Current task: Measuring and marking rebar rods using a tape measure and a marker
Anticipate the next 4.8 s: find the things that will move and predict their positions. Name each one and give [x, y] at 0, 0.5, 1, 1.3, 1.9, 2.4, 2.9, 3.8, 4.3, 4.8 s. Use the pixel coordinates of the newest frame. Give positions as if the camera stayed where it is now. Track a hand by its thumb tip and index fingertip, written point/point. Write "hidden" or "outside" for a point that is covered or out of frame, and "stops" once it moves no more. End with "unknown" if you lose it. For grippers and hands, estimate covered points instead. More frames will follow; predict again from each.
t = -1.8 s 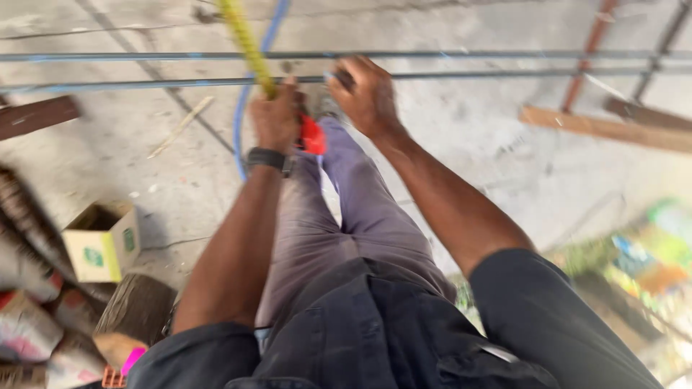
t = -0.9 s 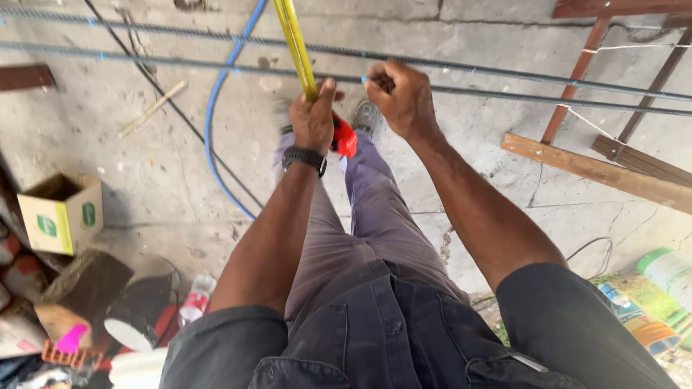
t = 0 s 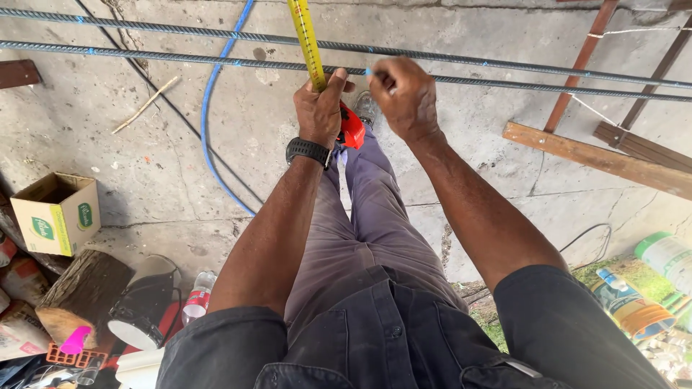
red tape measure with yellow blade: [351, 128] [353, 129] [441, 151] [447, 137] [448, 136] [446, 134] [451, 134] [555, 142] stops
small blue chalk marker: [370, 72] [393, 100] [494, 86] [484, 85] [479, 92] [484, 61] [496, 62] [590, 76] [604, 79] [583, 91]
left hand: [341, 71]/[347, 79] [341, 71]/[349, 86] [447, 97]/[446, 101] [447, 85]/[449, 93] [446, 83]/[449, 95] [446, 82]/[448, 88] [449, 83]/[452, 92] [564, 94]/[555, 102] [562, 92]/[558, 99] [560, 90]/[553, 96]
right hand: [371, 72]/[373, 74] [396, 100]/[394, 99] [496, 88]/[497, 86] [485, 87]/[486, 83] [475, 96]/[479, 98] [490, 58]/[486, 61] [497, 65]/[494, 67] [596, 74]/[589, 75] [615, 79]/[603, 78] [583, 90]/[584, 85]

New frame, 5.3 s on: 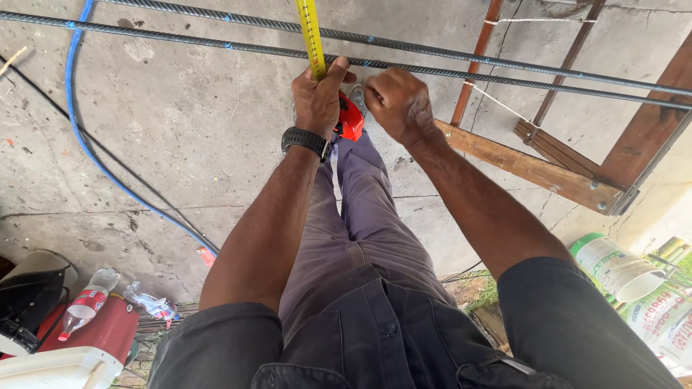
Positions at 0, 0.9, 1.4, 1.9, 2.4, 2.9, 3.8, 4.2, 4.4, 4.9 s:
red tape measure with yellow blade: [349, 119] [382, 138] [453, 128] [458, 118] [455, 122] [456, 120] [458, 122] [484, 143] [516, 146] [532, 134]
small blue chalk marker: [367, 83] [489, 75] [490, 61] [488, 66] [505, 62] [489, 71] [485, 81] [588, 98] [600, 84] [579, 84]
left hand: [342, 61]/[347, 71] [389, 91]/[389, 83] [458, 75]/[450, 71] [460, 68]/[453, 71] [458, 71]/[454, 72] [461, 70]/[455, 72] [461, 71]/[459, 79] [503, 91]/[487, 96] [547, 100]/[519, 96] [553, 81]/[540, 90]
right hand: [370, 83]/[369, 93] [492, 79]/[493, 73] [492, 60]/[489, 62] [490, 67]/[492, 64] [508, 63]/[508, 63] [489, 71]/[487, 70] [488, 85]/[489, 81] [594, 97]/[591, 95] [605, 86]/[602, 85] [584, 81]/[584, 86]

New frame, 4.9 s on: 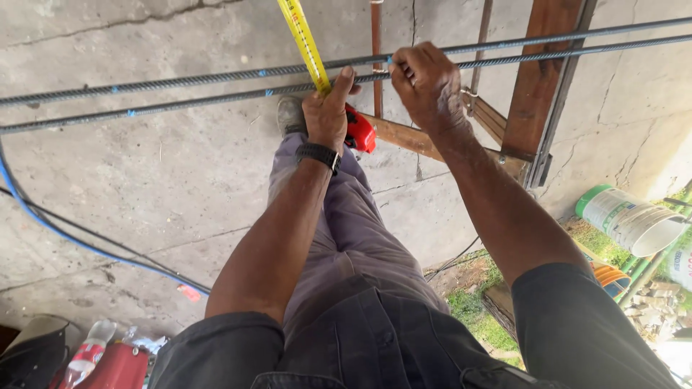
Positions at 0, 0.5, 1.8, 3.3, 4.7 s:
red tape measure with yellow blade: [359, 130] [359, 129] [467, 128] [475, 110] [544, 103]
small blue chalk marker: [391, 63] [395, 72] [528, 61] [501, 67] [663, 52]
left hand: [349, 70]/[356, 79] [348, 71]/[353, 82] [470, 78]/[464, 79] [471, 56]/[469, 66] [555, 43]/[544, 58]
right hand: [396, 57]/[397, 63] [400, 68]/[402, 70] [535, 65]/[529, 64] [504, 67]/[501, 75] [665, 57]/[662, 55]

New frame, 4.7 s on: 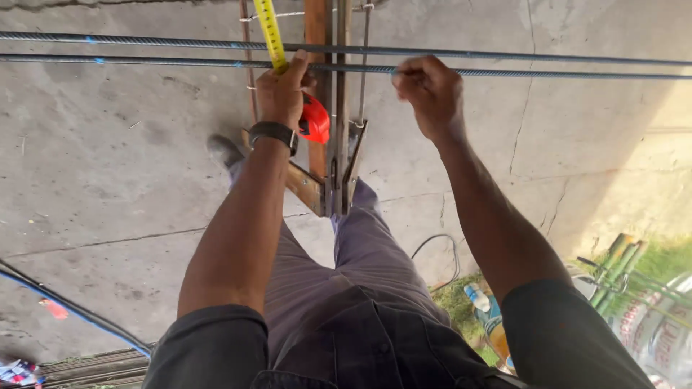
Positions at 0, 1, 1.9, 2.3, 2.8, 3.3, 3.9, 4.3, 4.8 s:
small blue chalk marker: [395, 72] [361, 46] [360, 55] [361, 60] [361, 65] [367, 98] [480, 53] [468, 61] [472, 66]
right hand: [397, 78]/[396, 76] [366, 48]/[362, 44] [366, 54]/[361, 50] [364, 62]/[363, 58] [364, 68]/[363, 67] [367, 101]/[369, 97] [486, 53]/[484, 56] [471, 61]/[471, 60] [477, 67]/[475, 64]

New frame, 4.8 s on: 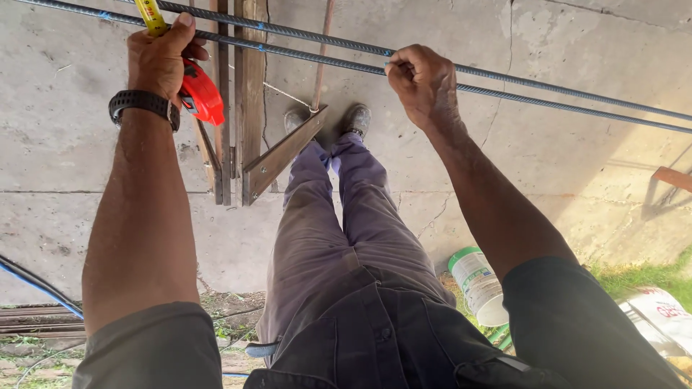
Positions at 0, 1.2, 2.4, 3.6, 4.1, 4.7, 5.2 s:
red tape measure with yellow blade: [201, 93] [217, 117] [465, 127] [460, 127] [460, 128] [467, 126] [458, 145]
small blue chalk marker: [387, 66] [470, 115] [500, 74] [498, 85] [491, 92] [497, 91] [527, 187]
left hand: [191, 20]/[195, 38] [212, 40]/[216, 57] [467, 84]/[469, 80] [463, 83]/[461, 79] [464, 85]/[464, 78] [472, 83]/[469, 79] [475, 96]/[469, 94]
right hand: [392, 68]/[391, 65] [472, 117]/[471, 116] [505, 74]/[502, 76] [502, 87]/[499, 88] [492, 95]/[493, 98] [497, 95]/[498, 101] [524, 187]/[528, 185]

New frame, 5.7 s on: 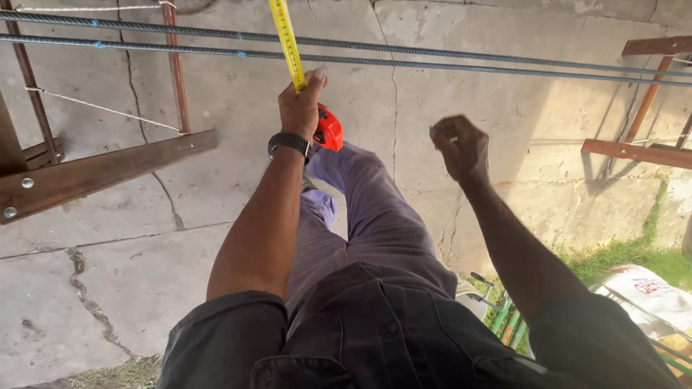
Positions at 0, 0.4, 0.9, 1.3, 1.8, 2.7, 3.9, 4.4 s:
red tape measure with yellow blade: [328, 129] [350, 98] [345, 89] [345, 88] [344, 93] [340, 95] [426, 94] [412, 95]
small blue chalk marker: [434, 131] [429, 55] [356, 34] [355, 41] [356, 47] [358, 86] [451, 43] [442, 38]
left hand: [319, 74]/[325, 78] [333, 50]/[337, 54] [328, 44]/[335, 48] [328, 43]/[335, 50] [332, 44]/[332, 52] [331, 46]/[333, 51] [418, 52]/[416, 60] [404, 53]/[401, 62]
right hand: [436, 131]/[436, 129] [430, 58]/[430, 57] [360, 33]/[358, 36] [360, 41]/[361, 42] [362, 47]/[359, 49] [368, 86]/[361, 83] [456, 43]/[451, 48] [421, 66]/[426, 61]

